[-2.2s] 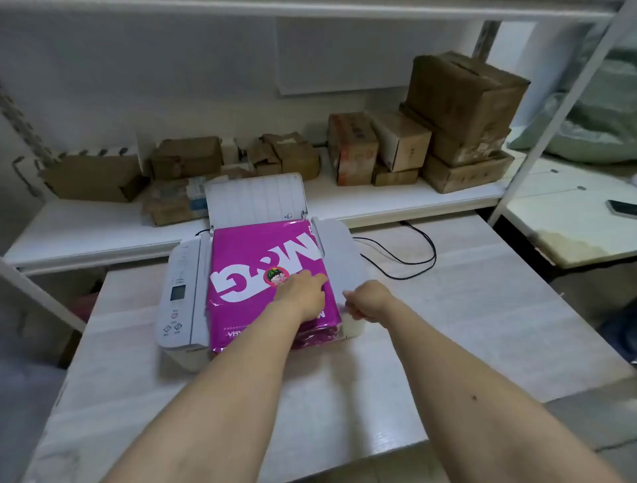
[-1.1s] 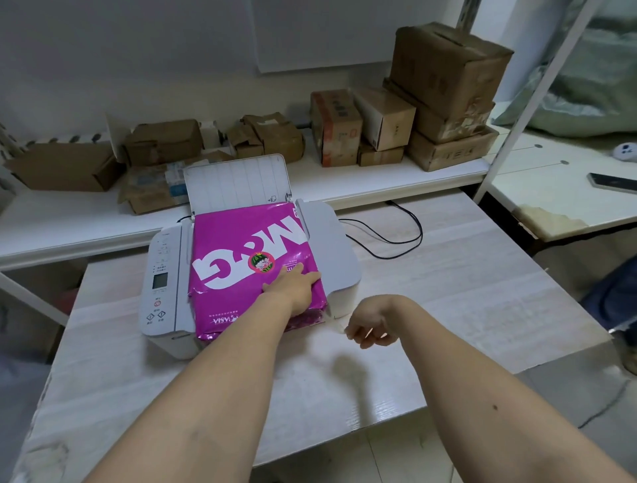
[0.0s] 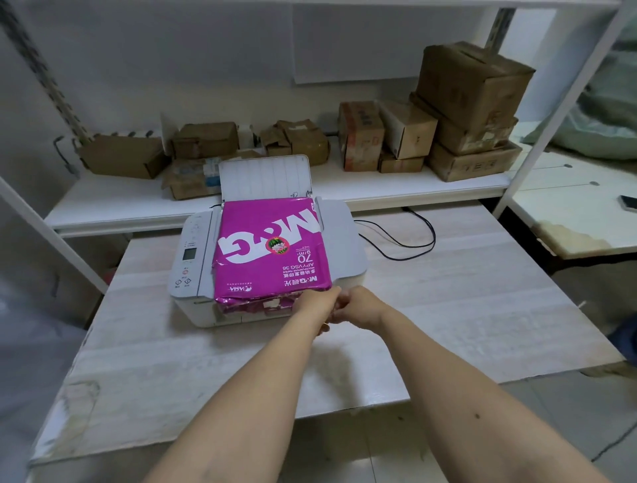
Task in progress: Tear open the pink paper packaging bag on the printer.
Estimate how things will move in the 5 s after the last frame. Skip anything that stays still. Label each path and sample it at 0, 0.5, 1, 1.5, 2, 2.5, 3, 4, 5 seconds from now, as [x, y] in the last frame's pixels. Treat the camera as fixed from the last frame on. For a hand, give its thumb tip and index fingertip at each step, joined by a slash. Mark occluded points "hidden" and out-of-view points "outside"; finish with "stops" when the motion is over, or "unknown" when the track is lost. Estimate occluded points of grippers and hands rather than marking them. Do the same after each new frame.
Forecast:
pink paper packaging bag: [271, 254] [271, 252] [270, 251] [269, 251] [266, 251] [266, 251] [268, 252] [262, 253] [258, 252]
clear tape strip: hidden [327, 300] [310, 306] [274, 316] [263, 315] [263, 316] [201, 340] [199, 330] [242, 345]
left hand: [339, 293]/[339, 309] [326, 299]/[326, 313] [295, 312]/[301, 314] [248, 329]/[259, 329] [239, 327]/[252, 322] [226, 329]/[235, 329] [149, 364]/[155, 364] [112, 369]/[114, 366] [240, 302]/[231, 328]
right hand: [335, 320]/[337, 317] [335, 299]/[333, 305] [327, 301]/[323, 299] [329, 285]/[340, 278] [296, 292]/[287, 278] [294, 308]/[290, 286] [288, 307]/[287, 287] [257, 297]/[255, 292] [237, 310]/[248, 292]

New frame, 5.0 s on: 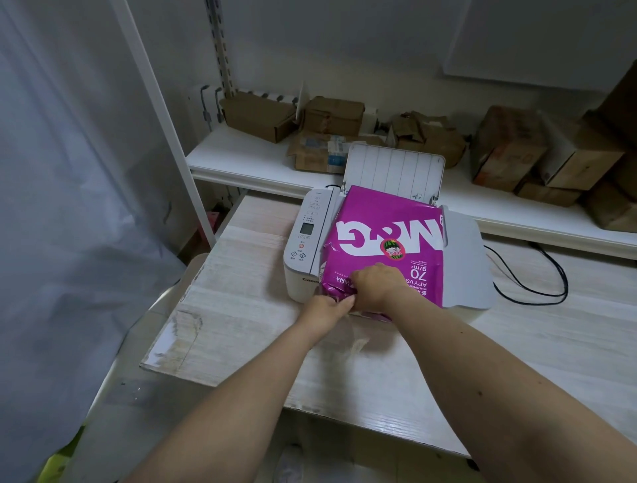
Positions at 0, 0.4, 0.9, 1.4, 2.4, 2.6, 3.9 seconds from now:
clear tape strip: [355, 344] [324, 318] [291, 291] [296, 281] [283, 285] stops
left hand: [356, 297]/[342, 319] [324, 303]/[321, 308] [256, 288]/[263, 288] [272, 273]/[269, 260] [353, 333]/[355, 325] [356, 338]/[364, 316] [362, 293]/[363, 268]
right hand: [347, 302]/[359, 287] [345, 295]/[355, 293] [351, 293]/[357, 293] [347, 290]/[372, 296] [396, 341]/[386, 328] [397, 343]/[389, 323] [398, 306]/[389, 298]

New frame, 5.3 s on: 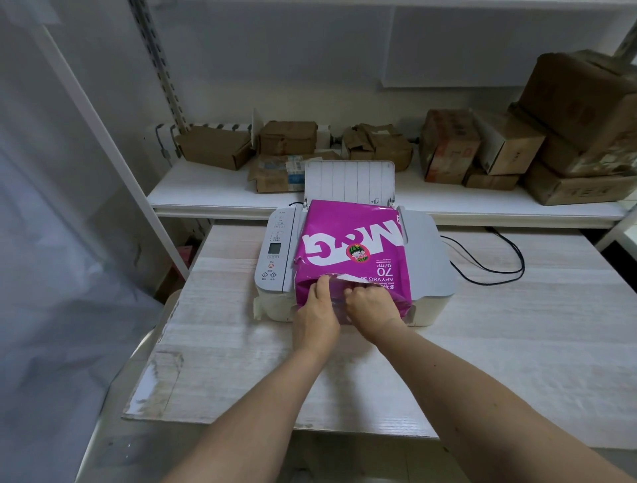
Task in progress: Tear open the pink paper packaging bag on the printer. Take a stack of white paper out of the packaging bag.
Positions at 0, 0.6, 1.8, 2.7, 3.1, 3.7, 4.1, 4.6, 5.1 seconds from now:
pink paper packaging bag: [352, 257] [355, 255] [353, 299] [353, 299] [353, 299] [350, 321] [356, 320] [466, 313] [558, 328]
stack of white paper: hidden hidden [372, 273] [340, 217] [354, 200] [354, 257] [356, 262] [449, 261] [508, 289]
left hand: [324, 304]/[325, 276] [346, 323]/[349, 303] [331, 276]/[364, 296] [328, 203]/[329, 195] [321, 188]/[331, 168] [328, 233]/[323, 240] [324, 238]/[318, 244] [404, 236]/[401, 239] [471, 262]/[462, 262]
right hand: [357, 299]/[358, 293] [362, 302]/[357, 301] [423, 226]/[413, 228] [408, 206]/[402, 224] [392, 209]/[393, 201] [385, 243]/[391, 250] [391, 248]/[394, 253] [489, 252]/[493, 263] [542, 280]/[542, 288]

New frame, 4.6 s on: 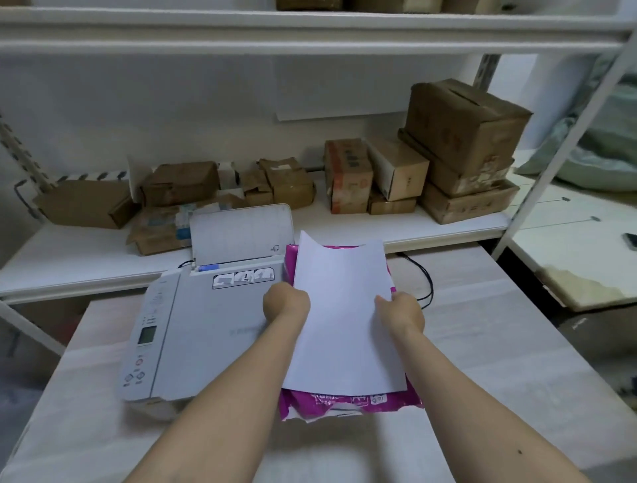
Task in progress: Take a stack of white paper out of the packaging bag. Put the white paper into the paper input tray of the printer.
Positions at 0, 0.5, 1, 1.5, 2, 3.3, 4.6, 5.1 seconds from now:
pink paper packaging bag: [348, 400] [438, 403] [321, 236] stops
stack of white paper: [344, 317] [411, 331] [407, 323] [313, 235] [248, 237] [239, 200] [244, 204] [240, 211]
left hand: [293, 298]/[294, 298] [370, 310]/[363, 309] [372, 306]/[371, 316] [267, 235]/[273, 241] [197, 251]/[202, 249] [206, 217]/[209, 217] [216, 213]/[216, 214] [212, 219]/[212, 219]
right hand: [384, 299]/[387, 312] [441, 314]/[444, 320] [435, 308]/[437, 312] [355, 225]/[355, 235] [278, 250]/[272, 241] [269, 219]/[268, 217] [270, 218]/[273, 218] [267, 223]/[273, 226]

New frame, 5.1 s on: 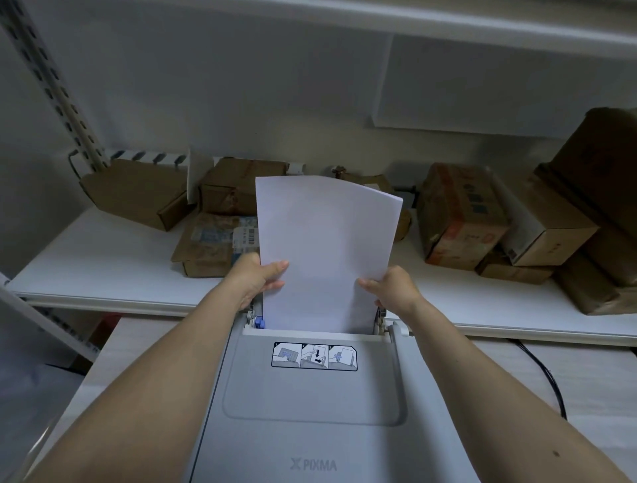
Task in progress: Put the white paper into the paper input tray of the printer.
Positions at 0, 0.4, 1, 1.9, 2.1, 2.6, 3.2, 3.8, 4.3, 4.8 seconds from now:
stack of white paper: [323, 255] [323, 254] [326, 276] stops
left hand: [287, 262]/[284, 258] [286, 260]/[283, 257] [287, 289]/[281, 288] [263, 285]/[266, 284] [242, 295]/[256, 291] [254, 331]/[255, 324] [263, 340]/[259, 320] [260, 335]/[269, 325] [258, 336]/[268, 325] [252, 343]/[256, 318]
right hand: [358, 280]/[363, 282] [355, 282]/[360, 285] [361, 299]/[367, 300] [378, 291]/[378, 291] [382, 296]/[379, 292] [385, 331]/[391, 317] [383, 336]/[392, 322] stops

